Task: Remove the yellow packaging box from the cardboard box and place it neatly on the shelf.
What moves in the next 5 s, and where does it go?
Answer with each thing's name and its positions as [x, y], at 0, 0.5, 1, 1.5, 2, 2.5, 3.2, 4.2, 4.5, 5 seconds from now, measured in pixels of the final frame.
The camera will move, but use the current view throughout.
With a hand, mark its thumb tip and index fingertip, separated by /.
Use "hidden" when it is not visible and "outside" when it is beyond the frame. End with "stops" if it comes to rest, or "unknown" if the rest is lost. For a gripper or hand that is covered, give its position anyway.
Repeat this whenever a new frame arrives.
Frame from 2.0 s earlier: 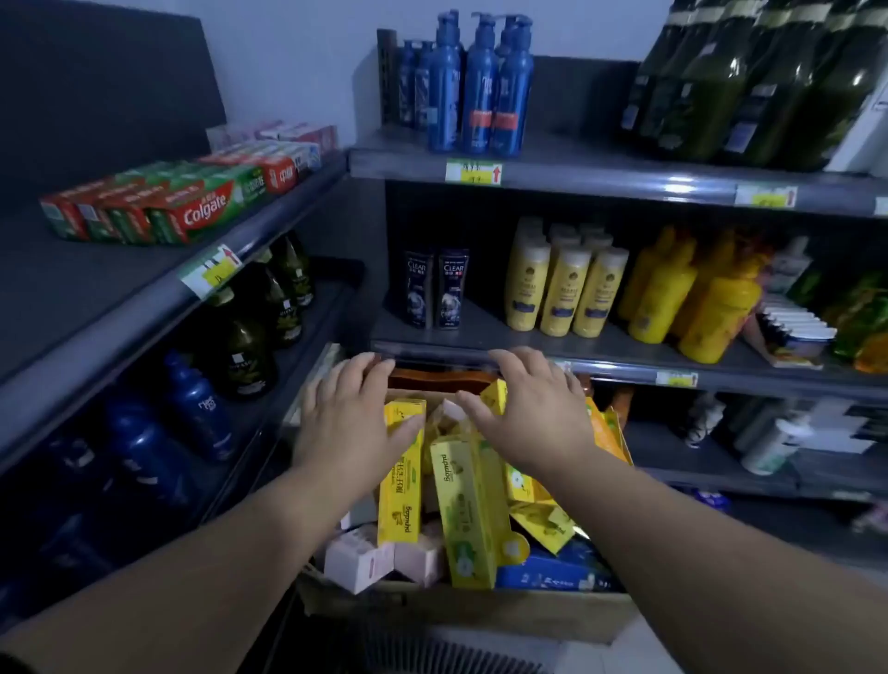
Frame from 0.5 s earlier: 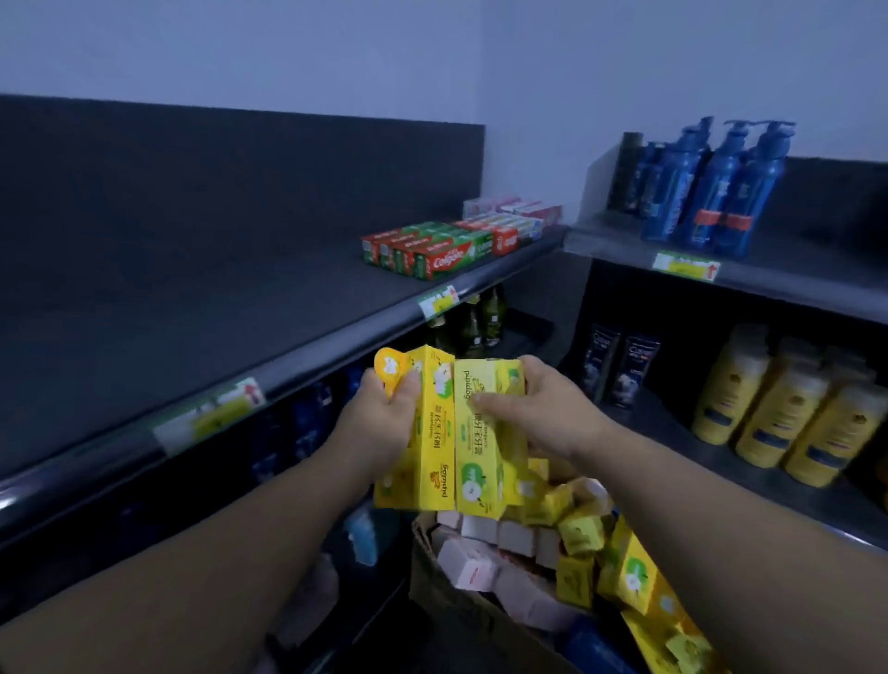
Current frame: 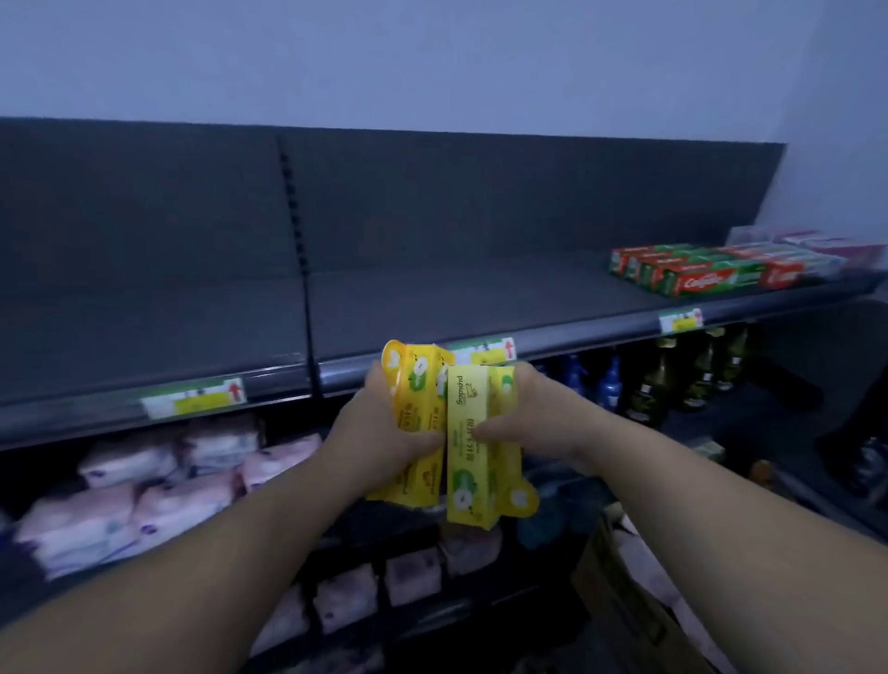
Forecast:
yellow toothpaste box with green apple and orange tab: [416, 424] outside outside outside outside outside outside outside stops
pale yellow toothpaste box with green apple: [481, 445] outside outside outside outside outside outside outside stops
left hand: [444, 432]/[405, 375] outside outside outside outside outside outside outside outside [389, 500]/[395, 373]
right hand: [472, 434]/[487, 394] outside outside outside outside outside outside outside outside/[2, 257] [410, 521]/[489, 449]

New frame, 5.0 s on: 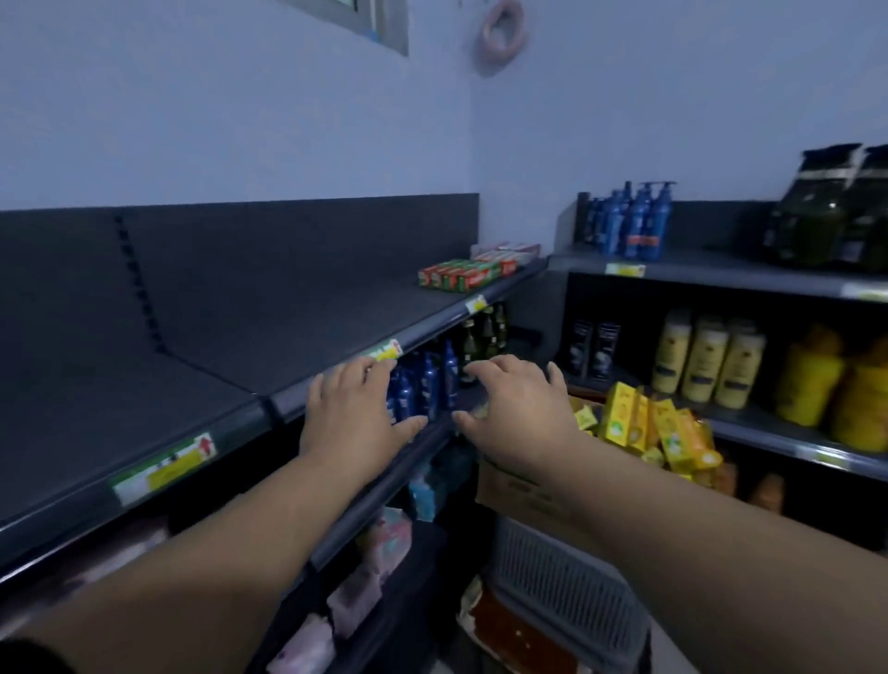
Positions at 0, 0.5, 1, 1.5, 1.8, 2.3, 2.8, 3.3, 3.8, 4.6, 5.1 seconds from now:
yellow toothpaste box with green apple and orange tab: [620, 414] [620, 414] [620, 414] [622, 419] [616, 428] [611, 416] [598, 385] [465, 390] [66, 558] hidden hidden
yellow toothpaste box with green apple and orange tab: hidden hidden [642, 424] [642, 424] [642, 424] [640, 424] [615, 357] [476, 350] [111, 476] outside hidden
left hand: [430, 404]/[394, 345] [537, 395]/[517, 352] [575, 412]/[567, 382] [645, 393]/[631, 366] [651, 401]/[625, 376] [641, 383]/[616, 370] [615, 339]/[588, 344] [468, 327]/[444, 337] outside unknown
right hand: [449, 403]/[463, 359] [585, 407]/[601, 379] [622, 430]/[641, 412] [665, 409]/[675, 396] [657, 405]/[665, 389] [643, 399]/[654, 411] [620, 350]/[622, 359] [464, 333]/[459, 349] [30, 457]/[53, 451] outside unknown

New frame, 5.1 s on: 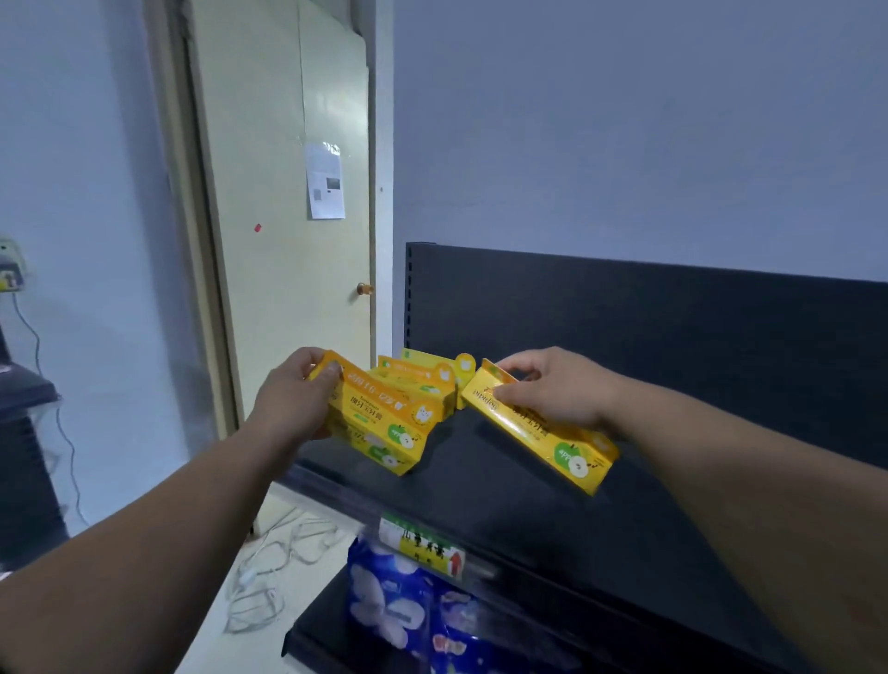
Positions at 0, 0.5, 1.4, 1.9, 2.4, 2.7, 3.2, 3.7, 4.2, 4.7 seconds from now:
yellow toothpaste box with green apple and orange tab: [375, 414] [375, 401] [398, 393] stops
yellow toothpaste box with green apple and orange tab: [541, 428] [437, 431] [405, 435] [371, 425] stops
left hand: [334, 362]/[344, 367] [343, 368]/[342, 374] [384, 414]/[395, 385] [388, 397]/[393, 373] [712, 512]/[695, 449] unknown
right hand: [490, 387]/[479, 372] [388, 399]/[384, 396] [429, 454]/[445, 419] [395, 412]/[430, 388] [718, 549]/[768, 487] unknown

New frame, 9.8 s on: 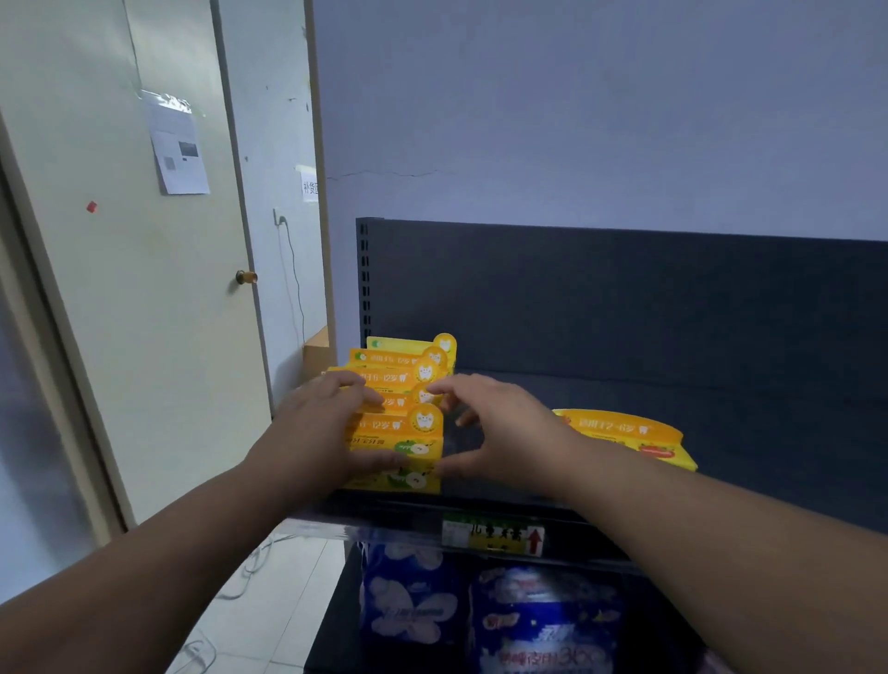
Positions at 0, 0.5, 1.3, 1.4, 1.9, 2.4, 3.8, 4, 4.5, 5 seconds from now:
yellow toothpaste box with red strawberry: [627, 438] [636, 461] [804, 489] [808, 492] [772, 492] [675, 486] hidden hidden hidden hidden
yellow toothpaste box with green apple and orange tab: [388, 450] [347, 440] [347, 440] [347, 440] [347, 440] [347, 440] hidden hidden hidden hidden
left hand: [410, 455]/[389, 391] [580, 453]/[576, 384] [695, 474]/[682, 419] [697, 478]/[683, 425] [666, 478]/[663, 432] [595, 478]/[593, 427] unknown
right hand: [432, 469]/[421, 382] [665, 486]/[634, 424] outside outside outside [801, 523]/[770, 449] unknown

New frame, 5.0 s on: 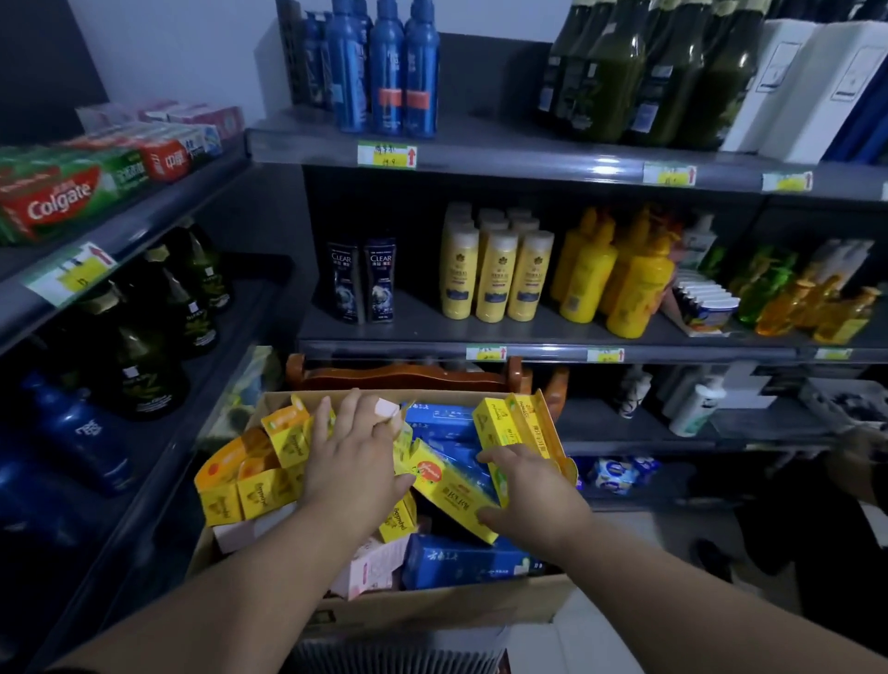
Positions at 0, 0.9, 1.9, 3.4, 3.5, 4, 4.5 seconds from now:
yellow toothpaste box with text on back: [455, 491] [439, 435] hidden hidden hidden hidden hidden
left hand: [424, 457]/[393, 408] [352, 405]/[319, 405] unknown
right hand: [477, 505]/[477, 445] [423, 413]/[429, 389] unknown

